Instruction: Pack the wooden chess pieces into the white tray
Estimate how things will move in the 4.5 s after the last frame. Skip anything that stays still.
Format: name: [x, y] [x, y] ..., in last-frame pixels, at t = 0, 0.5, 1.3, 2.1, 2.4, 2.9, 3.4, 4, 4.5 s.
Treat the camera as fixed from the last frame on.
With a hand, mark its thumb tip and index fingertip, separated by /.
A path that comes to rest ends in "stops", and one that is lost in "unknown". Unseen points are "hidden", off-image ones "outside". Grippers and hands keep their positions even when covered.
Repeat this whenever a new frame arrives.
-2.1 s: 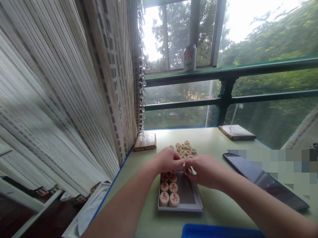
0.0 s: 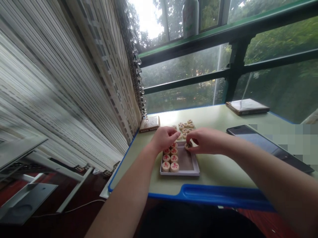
left hand: [180, 134]/[178, 138] [181, 133]/[176, 141] [175, 128]/[171, 137] [170, 128]/[171, 129] [170, 127]/[171, 130] [174, 127]/[177, 129] [175, 130]/[177, 131] stops
right hand: [190, 149]/[188, 145] [188, 145]/[188, 143] [187, 143]/[185, 138] [182, 129]/[178, 129] [184, 127]/[184, 130] [186, 130]/[185, 127] [194, 124]/[192, 126] [196, 125]/[196, 124] [200, 127]/[198, 124]

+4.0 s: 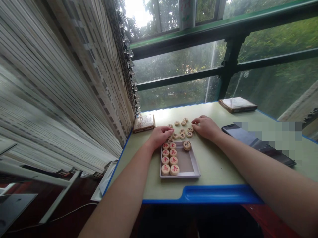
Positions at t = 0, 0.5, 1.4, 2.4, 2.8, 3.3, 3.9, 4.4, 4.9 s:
round wooden chess piece with black character: hidden [198, 125] [197, 133] [189, 160] [190, 156] [190, 153] [189, 154] stops
left hand: [174, 131]/[175, 131] [174, 131]/[174, 131] [175, 132]/[175, 134] [174, 133]/[173, 137] [175, 134]/[174, 137] [176, 135]/[174, 138] [175, 135]/[173, 139] [166, 128]/[169, 125] [164, 128]/[168, 125]
right hand: [193, 124]/[192, 124] [197, 127]/[195, 124] [196, 138]/[190, 130] [192, 164]/[188, 160] [192, 160]/[190, 161] [191, 157]/[188, 157] [190, 157]/[187, 156] [191, 124]/[192, 119] [189, 124]/[185, 124]

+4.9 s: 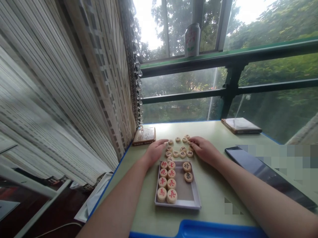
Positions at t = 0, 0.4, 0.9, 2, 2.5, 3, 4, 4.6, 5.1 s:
round wooden chess piece with black character: [190, 153] [190, 153] [190, 153] [191, 152] [191, 154] [191, 161] [190, 175] [190, 172] [190, 171]
left hand: [165, 144]/[170, 141] [166, 148]/[172, 146] [169, 148]/[171, 146] [171, 146]/[171, 146] [167, 143]/[167, 136] [172, 146]/[172, 147] [173, 149]/[173, 152] [174, 150]/[172, 154] [174, 150]/[171, 155]
right hand: [192, 142]/[188, 141] [186, 146]/[185, 136] [189, 146]/[185, 147] [184, 155]/[182, 155] [188, 159]/[186, 159] [192, 169]/[188, 165] [192, 181]/[185, 181] [190, 181]/[184, 178] [188, 176]/[184, 175]

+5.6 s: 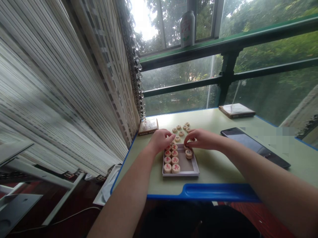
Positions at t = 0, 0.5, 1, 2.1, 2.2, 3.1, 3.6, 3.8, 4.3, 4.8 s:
left hand: [175, 135]/[173, 139] [175, 135]/[173, 139] [175, 135]/[173, 139] [171, 133]/[170, 138] [170, 132]/[170, 138] [170, 128]/[172, 132] [172, 128]/[174, 127] [172, 127]/[175, 129] [173, 127]/[178, 131] [176, 131]/[177, 131]
right hand: [188, 144]/[184, 146] [189, 144]/[186, 145] [188, 135]/[189, 139] [200, 129]/[194, 126] [198, 130]/[193, 128] [193, 133]/[186, 133] [186, 130]/[184, 125] [185, 131]/[183, 128] [185, 131]/[183, 131] [185, 132]/[183, 131]

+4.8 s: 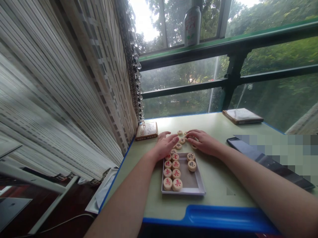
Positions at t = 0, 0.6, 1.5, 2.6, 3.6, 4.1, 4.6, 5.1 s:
round wooden chess piece with black character: hidden hidden [170, 139] [181, 142] [181, 139] [182, 140] [182, 142] [189, 146]
left hand: [177, 139]/[178, 137] [175, 135]/[178, 139] [172, 136]/[173, 142] [181, 144]/[183, 137] [181, 144]/[181, 134] [182, 145]/[182, 136] [182, 145]/[183, 139] [179, 138]/[179, 139]
right hand: [188, 139]/[185, 138] [188, 140]/[185, 138] [188, 138]/[185, 138] [185, 146]/[183, 143] [186, 143]/[185, 139] [185, 146]/[186, 141] [185, 146]/[184, 143] [187, 150]/[186, 148]

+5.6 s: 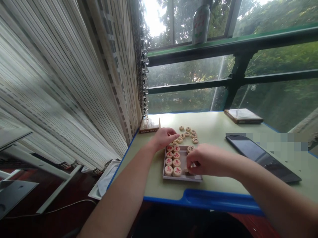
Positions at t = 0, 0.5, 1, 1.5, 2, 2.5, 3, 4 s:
right hand: [193, 168]/[192, 172] [192, 173]/[189, 173] [195, 171]/[191, 172] [194, 170]/[194, 172] [194, 168]/[197, 171] [194, 167]/[192, 167] [195, 169]/[193, 171] [196, 137]/[196, 137]

